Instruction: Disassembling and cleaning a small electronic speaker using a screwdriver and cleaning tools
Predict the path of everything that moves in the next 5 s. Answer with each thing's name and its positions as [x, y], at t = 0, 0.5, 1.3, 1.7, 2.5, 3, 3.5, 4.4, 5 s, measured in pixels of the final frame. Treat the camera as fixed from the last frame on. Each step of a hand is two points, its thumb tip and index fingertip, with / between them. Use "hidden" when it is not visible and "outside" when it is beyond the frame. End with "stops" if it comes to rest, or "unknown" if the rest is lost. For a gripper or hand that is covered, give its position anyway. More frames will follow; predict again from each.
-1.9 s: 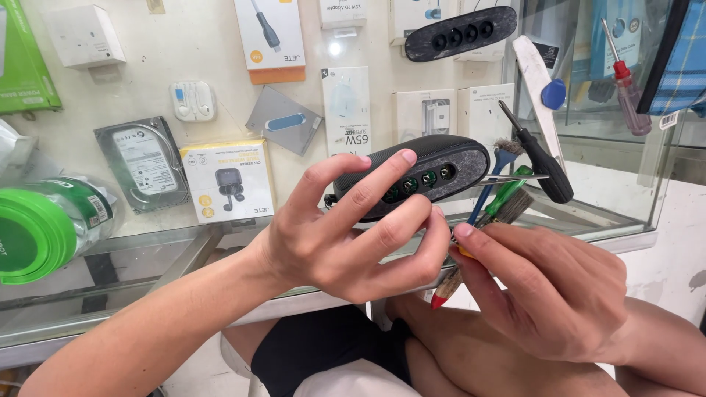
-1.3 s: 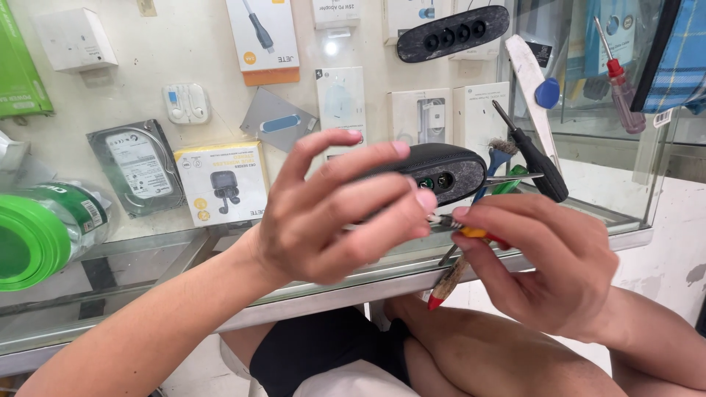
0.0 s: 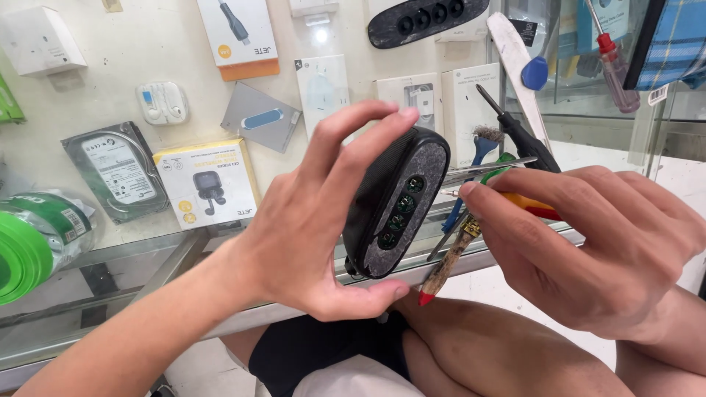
black oval speaker: [395, 202] [388, 208] [384, 209] [381, 207] [378, 211] [378, 211] [384, 212] [384, 219] [383, 212]
red and yellow screwdriver: [525, 204] [513, 203] [463, 211] [451, 213] [472, 181] [472, 173] [438, 188] [424, 191] [415, 193]
left hand: [401, 286]/[406, 112] [417, 275]/[403, 119] [431, 253]/[371, 125] [423, 231]/[355, 131] [427, 239]/[351, 133] [433, 240]/[347, 134] [442, 250]/[361, 135] [430, 270]/[376, 136] [422, 252]/[363, 137]
right hand: [504, 184]/[471, 195] [483, 196]/[464, 191] [469, 207]/[431, 195] [458, 211]/[409, 190] [431, 178]/[411, 185] [427, 166]/[407, 179] [461, 189]/[422, 189] [408, 147]/[436, 185] [443, 190]/[421, 177]

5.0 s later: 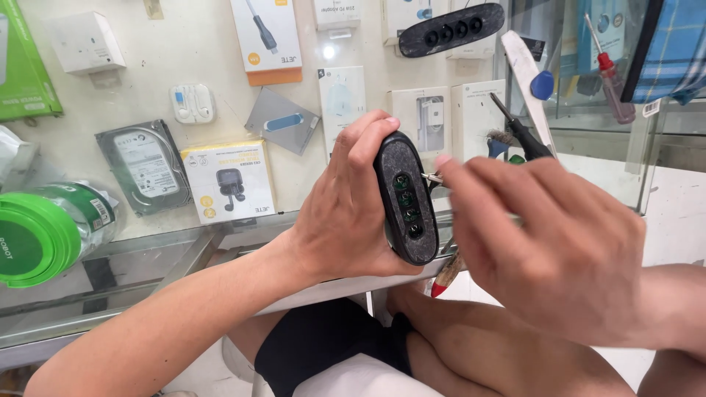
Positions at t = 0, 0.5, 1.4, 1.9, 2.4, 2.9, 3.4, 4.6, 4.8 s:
black oval speaker: [405, 198] [408, 192] [408, 193] [410, 194] [411, 195] [412, 194] [412, 195] [426, 205] [428, 205]
red and yellow screwdriver: [437, 179] [439, 174] [439, 175] [441, 176] [502, 201] [508, 210] [503, 202] [458, 196] [460, 198]
left hand: [437, 238]/[393, 128] [458, 237]/[395, 118] [441, 221]/[395, 121] [442, 234]/[398, 122] [445, 224]/[400, 124] [450, 234]/[399, 122] [445, 232]/[400, 124] [447, 275]/[438, 135] [448, 270]/[441, 139]
right hand: [462, 175]/[443, 165] [475, 199]/[454, 176] [467, 192]/[454, 181] [467, 188]/[451, 174] [453, 186]/[452, 179] [459, 181]/[455, 173] [468, 175]/[457, 181] [495, 222]/[480, 200] [494, 212]/[485, 197]

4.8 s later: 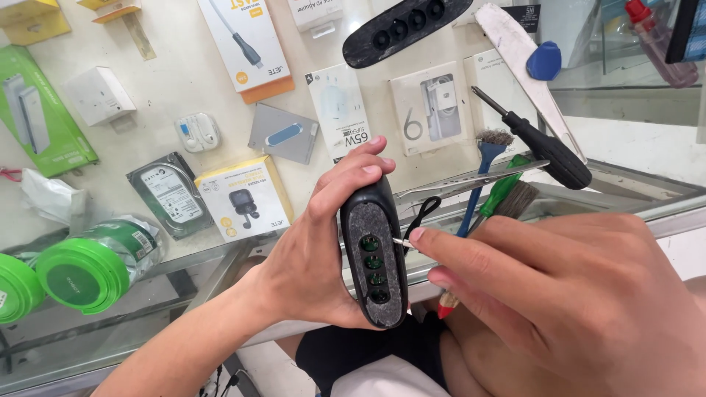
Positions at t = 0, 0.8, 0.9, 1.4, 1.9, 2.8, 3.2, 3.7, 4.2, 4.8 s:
red and yellow screwdriver: [405, 244] [404, 247] [404, 248] [403, 248] [407, 246] [494, 276] [471, 288] [453, 271] [461, 297] [448, 267]
left hand: [409, 318]/[372, 179] [408, 315]/[376, 181] [410, 316]/[378, 181] [408, 317]/[377, 182] [407, 317]/[376, 180] [403, 324]/[377, 169] [413, 313]/[382, 165] [400, 330]/[383, 169] [403, 314]/[379, 173] [406, 325]/[377, 176]
right hand: [448, 256]/[432, 241] [458, 255]/[439, 254] [462, 250]/[437, 254] [449, 261]/[432, 252] [456, 256]/[436, 244] [483, 305]/[438, 273] [453, 286]/[444, 278] [415, 297]/[444, 282] [395, 311]/[479, 357] [413, 285]/[429, 270]

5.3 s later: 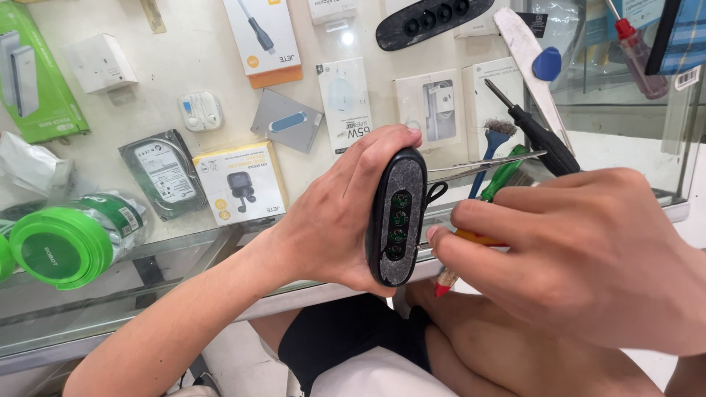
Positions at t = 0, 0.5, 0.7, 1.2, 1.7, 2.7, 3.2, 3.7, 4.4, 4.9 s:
black oval speaker: [396, 217] [396, 219] [396, 220] [397, 220] [396, 219] [395, 217] [419, 171] [424, 173] [336, 114] [376, 140]
red and yellow screwdriver: [477, 237] [429, 243] [429, 242] [479, 230] [488, 240] [548, 264] [511, 226] [488, 218] [657, 73] [604, 102]
left hand: [423, 285]/[411, 141] [409, 272]/[412, 144] [418, 279]/[412, 146] [422, 281]/[413, 145] [408, 272]/[413, 145] [414, 284]/[418, 140] [380, 234]/[416, 131] [392, 224]/[414, 130] [351, 160]/[300, 88] [379, 171]/[364, 108]
right hand: [443, 239]/[471, 243] [436, 245]/[444, 239] [434, 249]/[442, 238] [435, 248]/[437, 235] [451, 237]/[454, 242] [511, 281]/[492, 255] [486, 224]/[466, 225] [464, 211]/[451, 217] [628, 72]/[633, 46] [564, 87]/[594, 80]

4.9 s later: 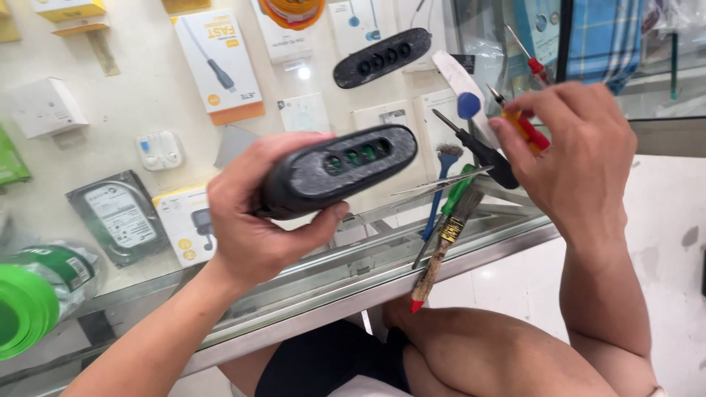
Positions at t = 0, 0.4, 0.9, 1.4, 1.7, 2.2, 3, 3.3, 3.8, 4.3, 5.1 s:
black oval speaker: [336, 171] [338, 180] [316, 193] [314, 195] [315, 194] [315, 212] [311, 206] [318, 212] [318, 240] [326, 246] [337, 260]
flat white pry tool: [463, 95] [474, 89] [466, 203] [425, 245] [418, 241] [391, 240] [386, 226] [399, 233] [428, 246] [405, 266] [403, 279]
left hand: [342, 198]/[324, 144] [350, 216]/[311, 160] [324, 213]/[307, 157] [325, 215]/[298, 159] [326, 217]/[299, 162] [365, 262]/[292, 188] [359, 245]/[272, 185] [366, 255]/[289, 189] [360, 290]/[292, 206] [362, 303]/[298, 216] [379, 308]/[310, 232]
right hand: [492, 116]/[514, 109] [509, 109]/[515, 141] [487, 215]/[477, 195] [427, 261]/[419, 252] [425, 258]/[419, 227] [428, 249]/[399, 228] [421, 232]/[394, 216] [419, 241]/[401, 218] [443, 248]/[426, 231] [434, 270]/[408, 251] [424, 276]/[402, 260]

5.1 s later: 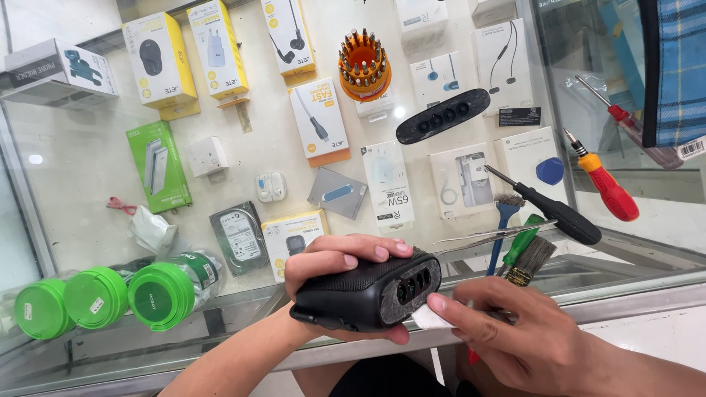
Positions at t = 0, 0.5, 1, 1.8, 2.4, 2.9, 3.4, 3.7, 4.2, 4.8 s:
black oval speaker: [367, 291] [372, 261] [369, 255] [362, 230] [358, 228] [367, 238] [366, 237] [357, 240] [357, 229] [360, 231]
flat white pry tool: [432, 319] [430, 285] [423, 273] [394, 208] [396, 206] [437, 247] [422, 257] [409, 260] [546, 207] [619, 140]
left hand: [403, 340]/[345, 266] [405, 300]/[354, 236] [405, 289]/[349, 234] [398, 244]/[345, 224] [395, 242]/[341, 224] [390, 257]/[351, 212] [391, 257]/[354, 213] [394, 265]/[338, 221] [376, 237]/[336, 206] [377, 242]/[340, 204]
right hand: [466, 322]/[438, 302] [455, 291]/[433, 273] [449, 284]/[430, 264] [424, 239]/[410, 211] [409, 233]/[401, 197] [463, 262]/[438, 230] [449, 271]/[427, 248] [443, 282]/[422, 261] [563, 185]/[557, 192] [642, 124]/[666, 129]

